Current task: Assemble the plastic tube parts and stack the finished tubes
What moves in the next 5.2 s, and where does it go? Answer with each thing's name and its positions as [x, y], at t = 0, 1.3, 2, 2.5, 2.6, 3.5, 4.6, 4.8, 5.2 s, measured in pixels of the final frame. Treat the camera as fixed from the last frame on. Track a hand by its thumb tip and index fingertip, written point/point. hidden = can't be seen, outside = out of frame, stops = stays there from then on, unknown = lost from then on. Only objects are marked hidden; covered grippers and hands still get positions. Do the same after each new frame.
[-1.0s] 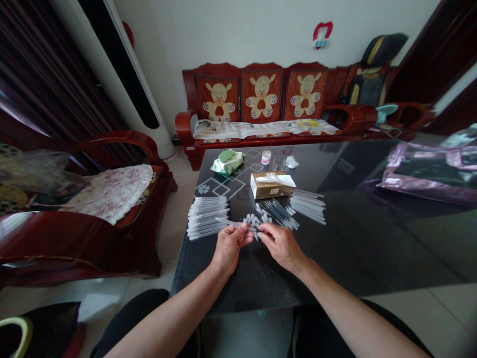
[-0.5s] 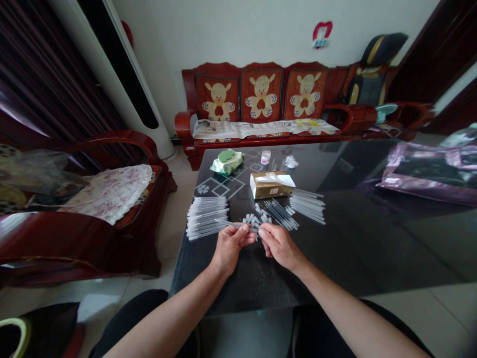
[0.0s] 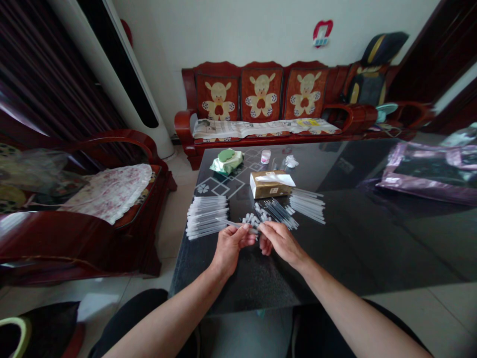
translucent plastic pen tube: [241, 226] [244, 218] [268, 203] [264, 207] [262, 208] [253, 221] [251, 227] stops
small translucent cap: hidden hidden hidden [246, 221] [241, 217] [236, 215] [238, 222] stops
left hand: [248, 225]/[252, 228] [254, 227]/[255, 229] [253, 240]/[260, 238] [245, 225]/[248, 224] [240, 219]/[241, 218] [236, 212]/[238, 216] [237, 215]/[239, 222] stops
right hand: [261, 225]/[259, 238] [263, 226]/[263, 234] [278, 213]/[275, 217] [276, 217]/[276, 219] [277, 218]/[276, 219] [271, 226]/[270, 228] [265, 232]/[265, 243] [264, 234]/[265, 246] [264, 233]/[262, 242]

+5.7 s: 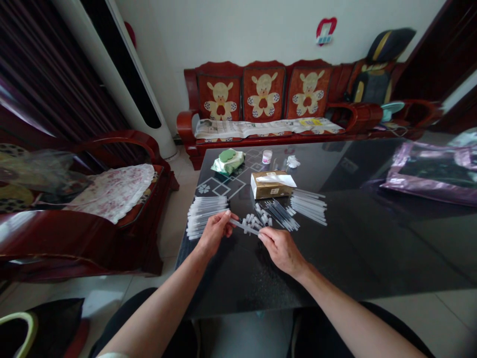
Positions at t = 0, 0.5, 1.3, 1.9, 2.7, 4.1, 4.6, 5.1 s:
translucent plastic pen tube: [245, 228] [243, 228] [238, 231] [243, 228] [248, 232] [236, 237] [226, 240] [216, 237]
left hand: [231, 212]/[238, 219] [230, 213]/[238, 217] [229, 217]/[234, 223] [233, 213]/[233, 231] [238, 217]/[237, 234] [218, 207]/[219, 205] [231, 239]/[235, 234] [221, 233]/[226, 233]
right hand: [261, 235]/[259, 243] [257, 237]/[255, 243] [253, 241]/[253, 253] [256, 239]/[255, 246] [260, 236]/[258, 248] [257, 238]/[257, 244] [242, 238]/[236, 234] [274, 221]/[269, 217]

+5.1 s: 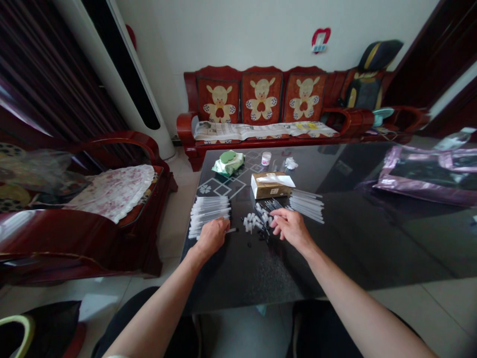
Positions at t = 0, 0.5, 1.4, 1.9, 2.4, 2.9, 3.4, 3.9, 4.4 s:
translucent plastic pen tube: hidden hidden [303, 212] [294, 214] [262, 245] [255, 234] [247, 225] [235, 213] [234, 215]
thin pen refill: hidden hidden hidden hidden hidden hidden [277, 218] [285, 236] [284, 237]
left hand: [223, 232]/[228, 232] [239, 234]/[242, 234] [251, 243]/[257, 239] [251, 235]/[256, 232] [260, 230]/[259, 235] [255, 224]/[253, 230] [245, 217]/[245, 222] [225, 206]/[227, 208] [230, 209]/[231, 210]
right hand: [275, 219]/[269, 216] [288, 222]/[284, 224] [311, 219]/[312, 219] [301, 222]/[301, 225] [268, 246]/[268, 248] [282, 223]/[282, 225] [284, 225]/[284, 227] [286, 237]/[287, 238] [283, 238]/[285, 239]

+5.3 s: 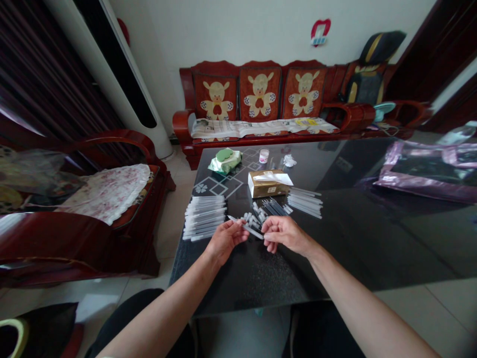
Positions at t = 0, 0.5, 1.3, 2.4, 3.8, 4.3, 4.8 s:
left hand: [243, 221]/[245, 223] [235, 217]/[234, 217] [240, 219]/[238, 219] stops
right hand: [266, 235]/[265, 231] [274, 235]/[278, 237] [268, 228]/[266, 225] [262, 236]/[261, 229] [261, 232]/[263, 230] stops

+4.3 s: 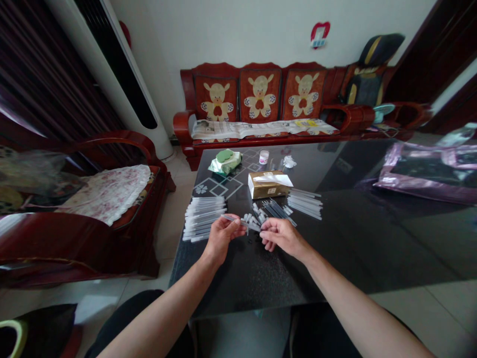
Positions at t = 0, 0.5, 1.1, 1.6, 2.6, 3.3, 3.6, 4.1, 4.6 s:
translucent plastic pen tube: [243, 223] [244, 224] [243, 223] [243, 223] [229, 216] [251, 218] [258, 215] [258, 215] [254, 216]
small translucent cap: hidden hidden hidden hidden hidden hidden hidden [246, 229] [238, 217]
left hand: [241, 220]/[239, 220] [241, 220]/[239, 220] [241, 220]/[239, 220] [240, 220]/[239, 220] [226, 209]/[227, 212] [245, 224]/[247, 222] [246, 233]/[248, 229] [249, 234]/[250, 227] [239, 221]/[240, 215]
right hand: [261, 231]/[262, 234] [261, 232]/[262, 235] [262, 227]/[261, 238] [261, 232]/[261, 237] [273, 217]/[270, 223] [257, 232]/[261, 242] [263, 226]/[267, 236] stops

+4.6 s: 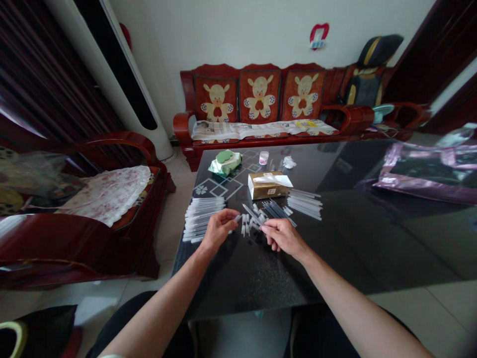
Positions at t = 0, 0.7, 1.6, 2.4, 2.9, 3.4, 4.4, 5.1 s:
translucent plastic pen tube: [254, 217] [249, 226] [246, 227] [244, 226] [231, 218] stops
small dark end plug: hidden hidden hidden hidden hidden hidden [258, 226] [270, 226]
left hand: [239, 222]/[240, 216] [235, 216]/[237, 214] [235, 216]/[239, 219] [235, 216]/[240, 219] [223, 207]/[226, 212] [222, 208]/[225, 212] [225, 210]/[226, 213] [232, 214]/[230, 212]
right hand: [263, 228]/[266, 239] [261, 234]/[262, 244] [255, 236]/[256, 239] [254, 232]/[252, 244] [271, 222]/[269, 228] [249, 242]/[250, 245] [260, 228]/[260, 226] [273, 229]/[270, 229]

